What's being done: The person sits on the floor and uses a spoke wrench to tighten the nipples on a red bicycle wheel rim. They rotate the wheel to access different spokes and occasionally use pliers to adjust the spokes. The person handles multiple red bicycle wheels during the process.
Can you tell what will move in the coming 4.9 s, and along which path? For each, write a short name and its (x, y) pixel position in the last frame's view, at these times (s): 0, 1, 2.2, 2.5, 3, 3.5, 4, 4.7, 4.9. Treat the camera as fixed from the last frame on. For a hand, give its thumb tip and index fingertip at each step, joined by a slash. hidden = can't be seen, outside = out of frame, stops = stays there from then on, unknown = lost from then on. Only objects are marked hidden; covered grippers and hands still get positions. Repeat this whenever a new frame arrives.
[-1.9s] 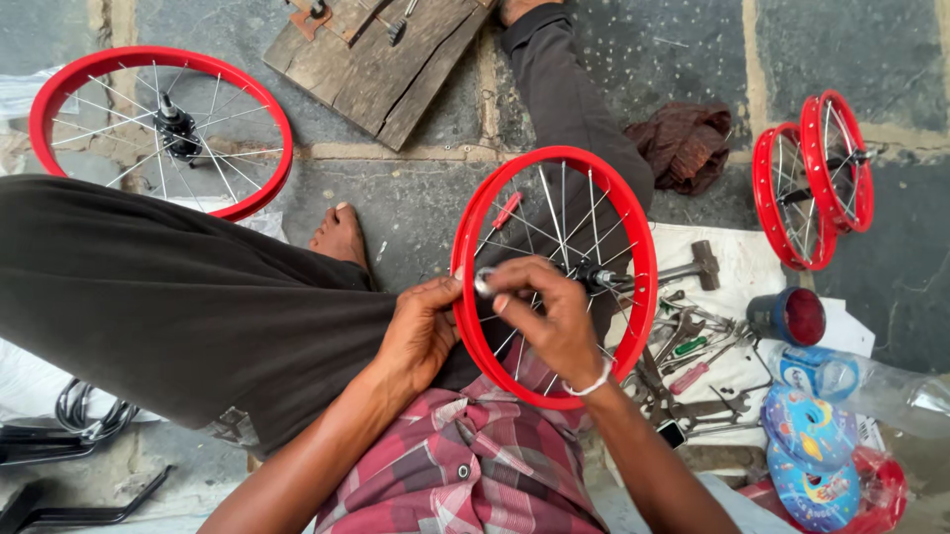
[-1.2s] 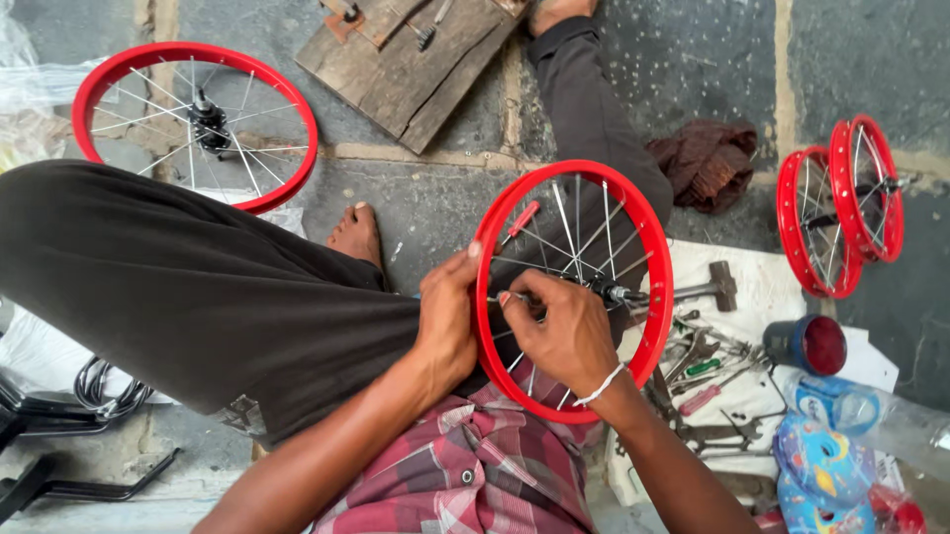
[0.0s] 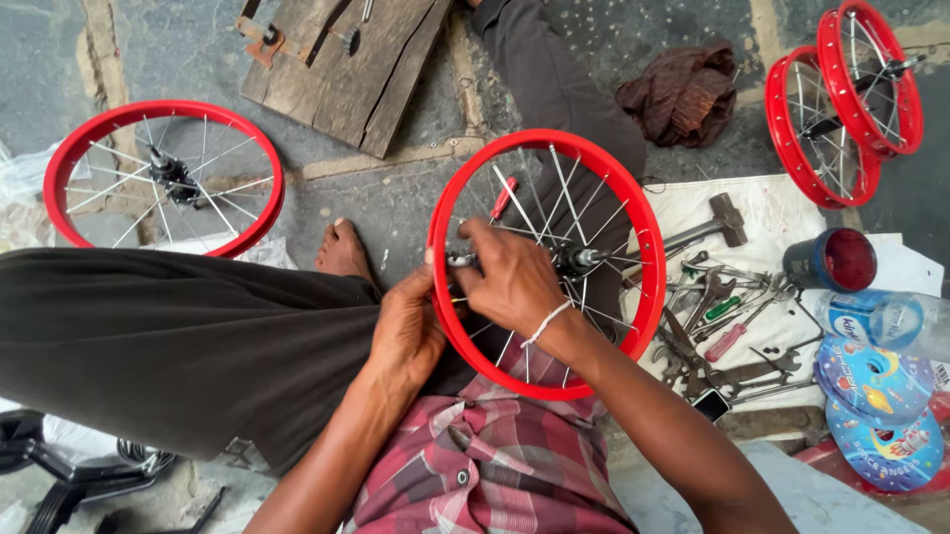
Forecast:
red spoked bicycle wheel: (546, 264) (542, 262) (535, 266) (539, 270) (536, 266) (536, 265) (536, 270) (529, 273) (526, 274)
left hand: (430, 259)/(443, 262) (427, 265)/(439, 256) (425, 262)/(437, 256) (426, 266)/(437, 256) (422, 263)/(430, 255) (426, 262)/(440, 256) (413, 210)/(432, 236) (427, 257)/(445, 272) (428, 260)/(444, 263)
right hand: (460, 271)/(467, 238) (459, 273)/(458, 249) (455, 277)/(450, 248) (456, 277)/(451, 248) (449, 281)/(447, 248) (451, 265)/(456, 242) (446, 271)/(454, 259) (461, 277)/(462, 259) (462, 282)/(463, 254)

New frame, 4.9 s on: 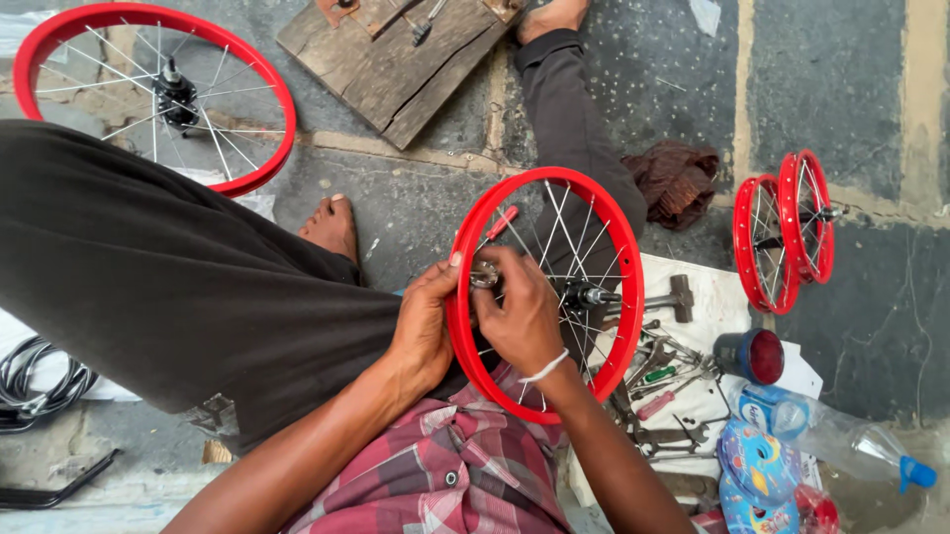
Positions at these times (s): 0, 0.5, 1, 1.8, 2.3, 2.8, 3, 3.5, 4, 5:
right hand: (483, 290)/(491, 263) (489, 290)/(499, 269) (489, 289)/(493, 247) (489, 299)/(492, 262) (493, 291)/(497, 270) (491, 289)/(506, 276) (482, 292)/(492, 272) (496, 283)/(494, 273) (486, 286)/(501, 272) (491, 286)/(502, 270)

